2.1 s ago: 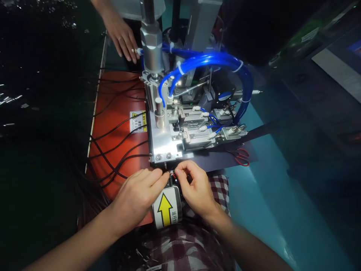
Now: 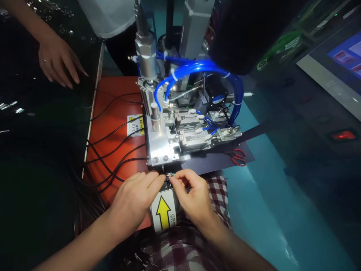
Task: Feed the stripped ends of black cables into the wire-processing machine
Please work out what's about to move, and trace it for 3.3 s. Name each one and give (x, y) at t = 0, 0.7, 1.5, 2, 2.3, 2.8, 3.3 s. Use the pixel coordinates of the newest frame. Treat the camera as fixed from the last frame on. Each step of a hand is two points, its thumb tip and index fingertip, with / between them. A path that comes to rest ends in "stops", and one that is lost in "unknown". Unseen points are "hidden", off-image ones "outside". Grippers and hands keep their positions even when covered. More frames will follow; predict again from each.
left hand: (159, 183)/(165, 179) (156, 185)/(165, 178) (152, 190)/(165, 178) (154, 188)/(168, 178) (156, 188)/(167, 178) (127, 208)/(141, 186) (126, 208)/(140, 185)
right hand: (174, 179)/(175, 183) (175, 175)/(176, 181) (173, 170)/(175, 177) (172, 169)/(175, 177) (172, 170)/(175, 177) (172, 171)/(174, 178) (186, 173)/(181, 179)

